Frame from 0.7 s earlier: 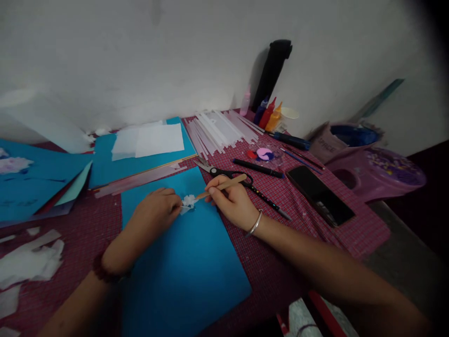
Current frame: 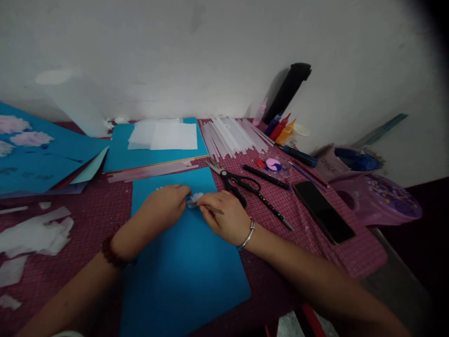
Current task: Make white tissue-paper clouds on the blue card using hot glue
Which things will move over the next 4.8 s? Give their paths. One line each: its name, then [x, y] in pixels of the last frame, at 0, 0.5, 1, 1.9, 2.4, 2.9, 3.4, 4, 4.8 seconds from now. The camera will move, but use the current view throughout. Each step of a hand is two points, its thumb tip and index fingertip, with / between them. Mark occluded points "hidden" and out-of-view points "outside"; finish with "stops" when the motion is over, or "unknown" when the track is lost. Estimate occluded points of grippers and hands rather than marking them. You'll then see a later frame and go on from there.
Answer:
flat wooden stick: [210, 208] [218, 202] [234, 188] [231, 190] [233, 190] [235, 190] [234, 187] [241, 180] [229, 192]
small white tissue piece: hidden hidden hidden hidden hidden hidden [153, 217] [216, 209] [203, 200]
left hand: [184, 199]/[187, 201] [182, 200]/[186, 202] [41, 194]/[53, 192] [24, 250]/[34, 253] [30, 272]/[34, 266] [34, 270]/[49, 262] [156, 221]/[135, 235] [216, 205]/[213, 210] [203, 195]/[202, 191]
right hand: [201, 207]/[196, 209] [206, 201]/[202, 205] [221, 188]/[221, 192] [220, 190]/[219, 195] [219, 192]/[219, 196] [219, 191]/[220, 194] [225, 188]/[225, 192] [232, 183]/[230, 187] [219, 196]/[216, 198]

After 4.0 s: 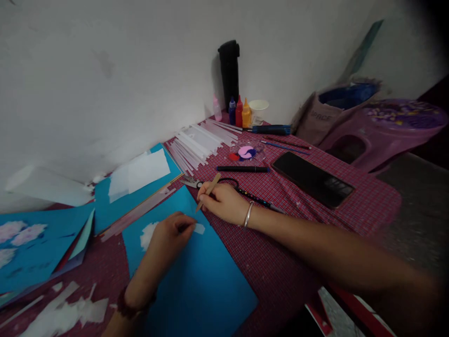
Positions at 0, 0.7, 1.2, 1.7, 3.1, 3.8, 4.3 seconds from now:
flat wooden stick: [208, 191] [203, 206] [197, 213] [207, 204] [198, 212] [194, 214] [197, 210]
small white tissue piece: [199, 228] [187, 223] [177, 227] hidden hidden hidden hidden
small white tissue piece: hidden hidden hidden hidden [117, 256] [151, 239] [157, 236]
left hand: [195, 226]/[197, 230] [184, 219]/[185, 214] [172, 213]/[179, 214] [26, 333]/[41, 319] [111, 272]/[112, 270] [151, 241]/[150, 246] [152, 238]/[155, 247]
right hand: [201, 197]/[200, 203] [195, 215]/[193, 218] [193, 216]/[190, 222] [192, 213]/[196, 213] [195, 213]/[191, 218] [186, 219]/[183, 224] [188, 216]/[185, 220]

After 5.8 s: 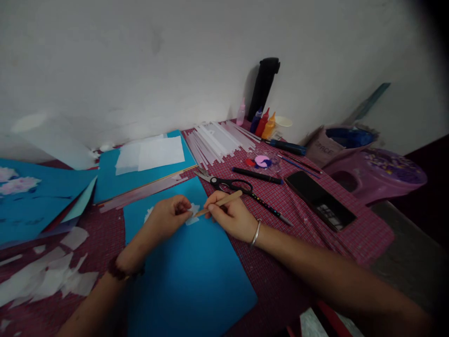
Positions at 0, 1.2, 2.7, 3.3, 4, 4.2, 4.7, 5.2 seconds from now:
flat wooden stick: [218, 204] [220, 203] [216, 195] [216, 198] [217, 198] [217, 198] [218, 197] [214, 197]
small white tissue piece: hidden hidden hidden hidden hidden outside outside [156, 241]
left hand: [192, 212]/[190, 212] outside [99, 263]/[100, 266] outside outside outside outside [155, 237]/[152, 235]
right hand: [209, 206]/[206, 210] [205, 208]/[208, 212] [206, 199]/[205, 200] stops

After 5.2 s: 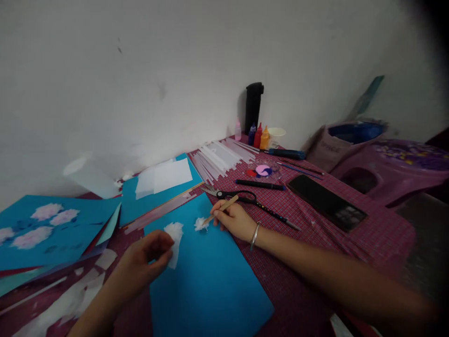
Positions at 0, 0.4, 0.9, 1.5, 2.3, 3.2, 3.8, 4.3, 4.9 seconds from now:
flat wooden stick: [221, 210] [222, 209] [222, 210] [225, 207] [220, 221] [223, 213] stops
small white tissue piece: [174, 255] [192, 237] [191, 236] [204, 228] [200, 226] hidden hidden hidden hidden
left hand: [172, 251]/[170, 250] [191, 233]/[190, 236] [185, 238]/[186, 238] [199, 227]/[197, 221] [190, 232]/[198, 219] [200, 225]/[201, 229] [200, 226]/[196, 232] [191, 224]/[196, 227] outside
right hand: [214, 213]/[213, 215] [214, 212]/[213, 214] [214, 213]/[213, 215] [216, 210]/[215, 212] [213, 223]/[209, 228] [215, 216]/[213, 219] [214, 214]/[213, 216] [212, 216]/[213, 219] [210, 215]/[214, 217]

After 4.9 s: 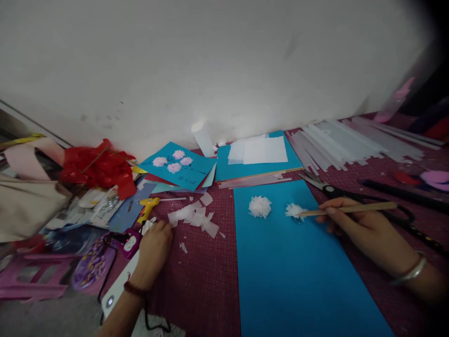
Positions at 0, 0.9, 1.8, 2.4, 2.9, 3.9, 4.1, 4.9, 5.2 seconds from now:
flat wooden stick: [347, 210] [340, 207] [341, 216] [349, 212] [360, 210] [365, 214] [342, 220] [342, 214] [360, 218]
small white tissue piece: hidden [296, 238] [297, 216] hidden hidden hidden hidden hidden hidden
small white tissue piece: hidden hidden hidden hidden hidden [208, 206] [240, 207] [291, 215] [293, 216]
left hand: [171, 229]/[173, 232] [291, 233]/[282, 243] [292, 211]/[284, 218] [263, 198]/[257, 200] [165, 226]/[160, 235] [203, 209]/[203, 210] [239, 208]/[235, 206] [287, 214]/[294, 207] [290, 214]/[294, 205]
right hand: [328, 206]/[321, 210] [324, 205]/[323, 207] [329, 215]/[322, 221] [333, 209]/[328, 213] [337, 205]/[333, 211] [334, 208]/[332, 212] [325, 217]/[326, 220] [331, 213]/[326, 214] [342, 213]/[337, 214]

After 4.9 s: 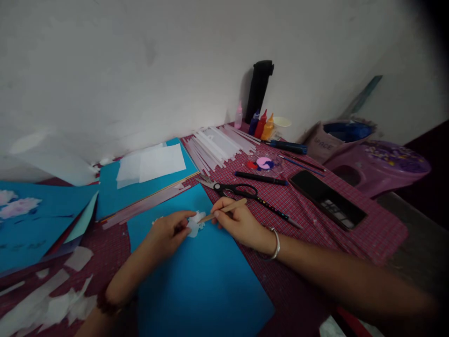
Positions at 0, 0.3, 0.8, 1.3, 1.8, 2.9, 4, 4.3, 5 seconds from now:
flat wooden stick: [222, 211] [229, 211] [218, 223] [219, 252] [230, 204] [227, 212] [223, 209] [226, 208] [222, 229]
small white tissue piece: hidden hidden hidden hidden hidden hidden [195, 240] [200, 233] [200, 227]
left hand: [188, 228]/[196, 216] [192, 226]/[196, 213] [185, 219]/[189, 212] [178, 227]/[187, 217] outside unknown
right hand: [216, 213]/[213, 216] [219, 213]/[216, 215] [211, 226]/[205, 230] [209, 251]/[205, 249] [222, 202]/[220, 207] [216, 210]/[220, 215] [216, 211]/[216, 215] [219, 208]/[219, 212] [214, 232]/[209, 234]

